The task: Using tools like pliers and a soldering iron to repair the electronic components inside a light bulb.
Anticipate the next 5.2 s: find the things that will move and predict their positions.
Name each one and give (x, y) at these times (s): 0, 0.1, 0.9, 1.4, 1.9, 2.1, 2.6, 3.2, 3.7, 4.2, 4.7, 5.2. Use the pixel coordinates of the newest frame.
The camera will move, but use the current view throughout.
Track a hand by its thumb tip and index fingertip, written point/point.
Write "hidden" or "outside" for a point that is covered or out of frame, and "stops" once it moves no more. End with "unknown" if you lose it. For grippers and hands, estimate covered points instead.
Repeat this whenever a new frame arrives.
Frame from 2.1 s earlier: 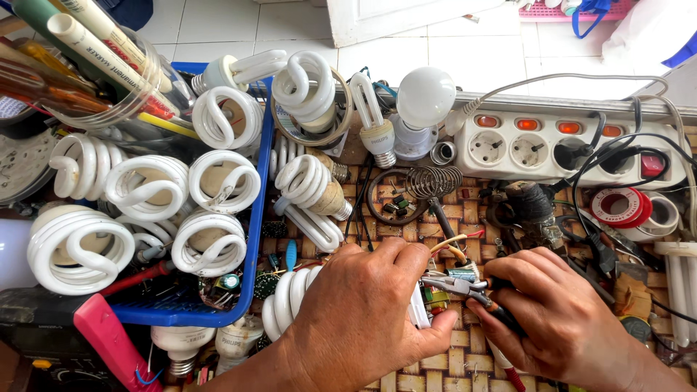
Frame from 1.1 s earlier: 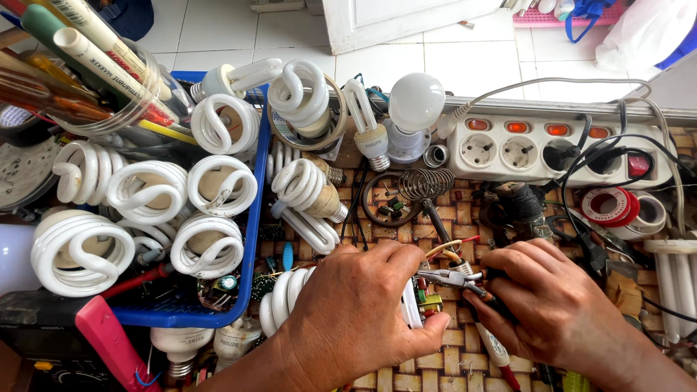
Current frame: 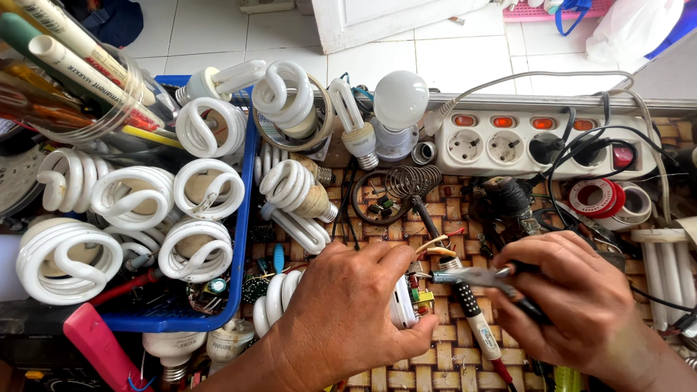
needle-nose pliers: (493, 280) (475, 285) (427, 291) (427, 296) (420, 290) (420, 293) (429, 281) (437, 284) (432, 290) (422, 313) (429, 318) (472, 278)
round bulb circuit board with wires: (419, 293) (420, 295) (421, 313) (422, 307) (423, 307) (426, 310) (424, 303) stops
left hand: (434, 322)/(411, 266) (437, 323)/(413, 265) (435, 329)/(420, 287) (429, 330)/(414, 286) (431, 319)/(415, 281) (436, 317)/(421, 282) (433, 322)/(417, 281) (442, 321)/(424, 262) (435, 323)/(422, 271) (427, 312)/(415, 278) (444, 336)/(420, 262) (438, 337)/(419, 269)
right hand: (492, 293)/(503, 288) (481, 298)/(486, 285) (425, 308)/(434, 292) (429, 317)/(430, 294) (429, 301)/(432, 283) (429, 309)/(436, 283) (432, 301)/(430, 282) (437, 303)/(441, 287) (432, 309)/(439, 296) (447, 325)/(438, 299) (436, 336)/(444, 317) (477, 297)/(495, 279)

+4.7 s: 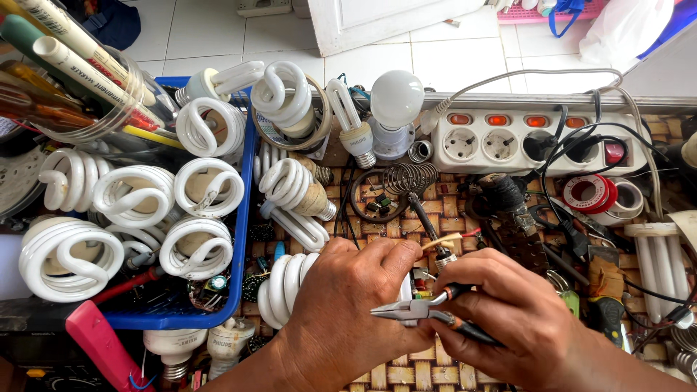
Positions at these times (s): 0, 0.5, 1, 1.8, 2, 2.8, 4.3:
needle-nose pliers: (427, 310) (468, 271) (459, 279) (462, 283) (464, 282) (545, 250) (463, 289)
round bulb circuit board with wires: (421, 290) (420, 294) (420, 298) (421, 299) (421, 300) (408, 297) (421, 306)
left hand: (441, 330)/(418, 257) (435, 330)/(416, 264) (438, 331)/(416, 262) (436, 331)/(419, 269) (436, 332)/(420, 270) (417, 336)/(414, 268) (437, 335)/(414, 273)
right hand: (434, 328)/(441, 310) (473, 290)/(490, 272) (470, 295)/(478, 262) (482, 292)/(500, 272) (492, 284)/(489, 254) (537, 250)/(536, 217) (485, 303)/(495, 281)

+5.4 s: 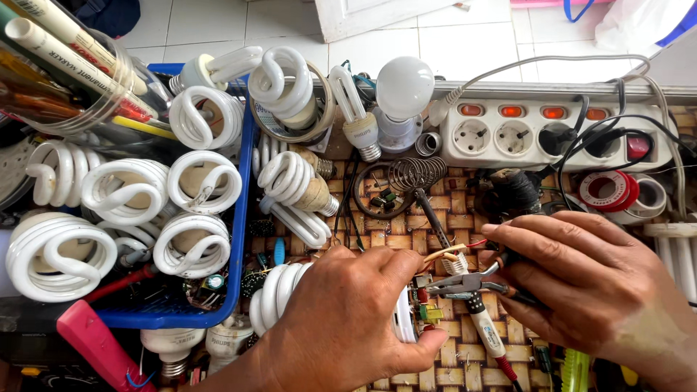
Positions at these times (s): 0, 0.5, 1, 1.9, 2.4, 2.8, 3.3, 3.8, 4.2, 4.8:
white spiral fluorescent bulb: (322, 304) (326, 303) (326, 303) (328, 319) (323, 304) (325, 304) (327, 302) (324, 309) (326, 317) (323, 303)
needle-nose pliers: (479, 283) (472, 287) (474, 290) (479, 297) (502, 280) (475, 280) (475, 283) (478, 283) (482, 288) (480, 279)
round bulb circuit board with wires: (426, 305) (429, 308) (430, 309) (430, 331) (417, 305) (428, 303) (431, 303) (427, 315) (427, 329) (430, 302)
left hand: (441, 334)/(408, 278) (446, 335)/(413, 279) (445, 337)/(413, 280) (443, 371)/(420, 308) (435, 343)/(413, 273) (446, 332)/(417, 259) (448, 328)/(415, 270) (441, 347)/(415, 288) (442, 366)/(416, 306) (442, 331)/(419, 263)
right hand: (488, 291)/(491, 256) (488, 296)/(501, 269) (494, 296)/(511, 276) (482, 258)/(489, 235) (509, 285)/(503, 251) (481, 287)/(495, 260) (489, 287)/(504, 261) (497, 261)/(495, 239) (491, 250)/(499, 229) (482, 303)/(519, 280)

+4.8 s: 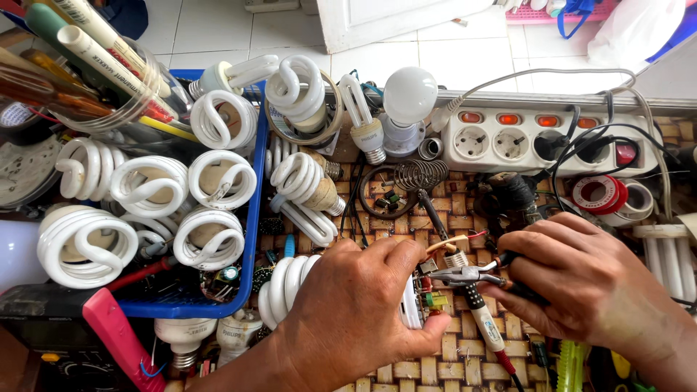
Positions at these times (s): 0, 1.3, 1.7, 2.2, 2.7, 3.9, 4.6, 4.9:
needle-nose pliers: (478, 274) (478, 274) (476, 273) (501, 255) (444, 271) (442, 268) (433, 273) (439, 253)
round bulb circuit board with wires: (431, 294) (429, 276) (428, 275) (426, 271) (430, 288) (435, 291) stops
left hand: (443, 322)/(422, 258) (443, 300)/(419, 246) (444, 296)/(418, 240) (443, 289)/(412, 240) (443, 294)/(421, 243) (444, 299)/(422, 255) (440, 297)/(420, 250) (446, 307)/(425, 272)
right hand: (480, 297)/(515, 276) (479, 293)/(526, 284) (476, 288)/(522, 280) (492, 270)/(519, 265) (442, 281)/(454, 273) (440, 279)/(450, 268) (442, 290)/(447, 266) (448, 273)/(444, 261)

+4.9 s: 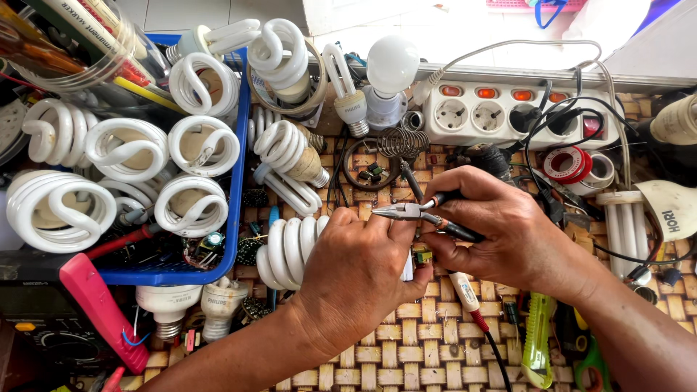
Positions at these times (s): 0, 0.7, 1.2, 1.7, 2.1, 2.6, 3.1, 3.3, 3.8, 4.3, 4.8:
white spiral fluorescent bulb: (326, 254) (324, 255) (323, 251) (324, 253) (323, 255) (325, 252) (325, 244) (327, 243) (361, 230) (376, 242) (377, 255)
needle-nose pliers: (421, 212) (431, 202) (434, 212) (425, 235) (421, 219) (428, 239) (433, 190) (431, 189) (489, 156) (492, 180) (537, 158)
round bulb circuit board with wires: (420, 252) (418, 243) (413, 238) (416, 253) (418, 247) (418, 256) (410, 230) (412, 231) (461, 197) (485, 214) (533, 193)
left hand: (427, 267)/(408, 234) (426, 262)/(400, 224) (426, 262)/(402, 210) (429, 268)/(413, 218) (425, 263)/(403, 223) (428, 268)/(405, 222) (420, 261)/(404, 198) (421, 260)/(407, 198) (423, 276)/(391, 196) (430, 302)/(408, 218) (424, 320)/(413, 230)
right hand: (430, 231)/(426, 220) (432, 237)/(428, 226) (437, 239)/(423, 225) (429, 247)/(435, 236) (425, 234)/(430, 223) (431, 258)/(435, 238) (430, 238)/(424, 211) (432, 236)/(420, 213) (482, 213)/(479, 188) (495, 216)/(520, 206) (527, 189)/(562, 188)

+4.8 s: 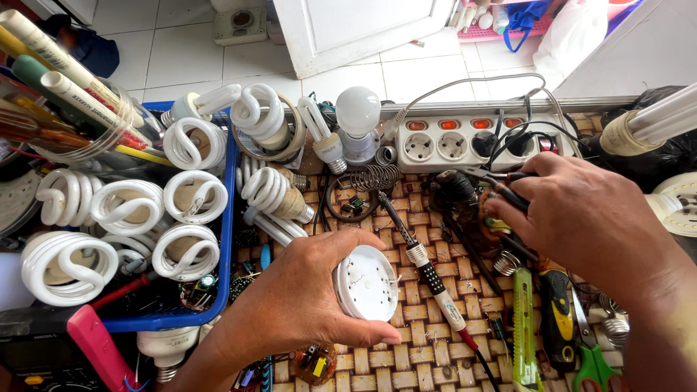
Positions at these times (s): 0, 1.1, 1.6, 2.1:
white spiral fluorescent bulb: (352, 284) (361, 310) (369, 306) (361, 301)
needle-nose pliers: (495, 182) (415, 211) (421, 213) (415, 196)
round bulb circuit board with wires: (494, 213) (512, 224) (512, 224) hidden
left hand: (396, 342)/(384, 258) (395, 324)/(392, 254) (386, 268)/(402, 261) (383, 246)/(389, 251)
right hand: (490, 211)/(523, 206) (404, 246)/(406, 245) (397, 239)/(403, 237) (394, 224)/(401, 227)

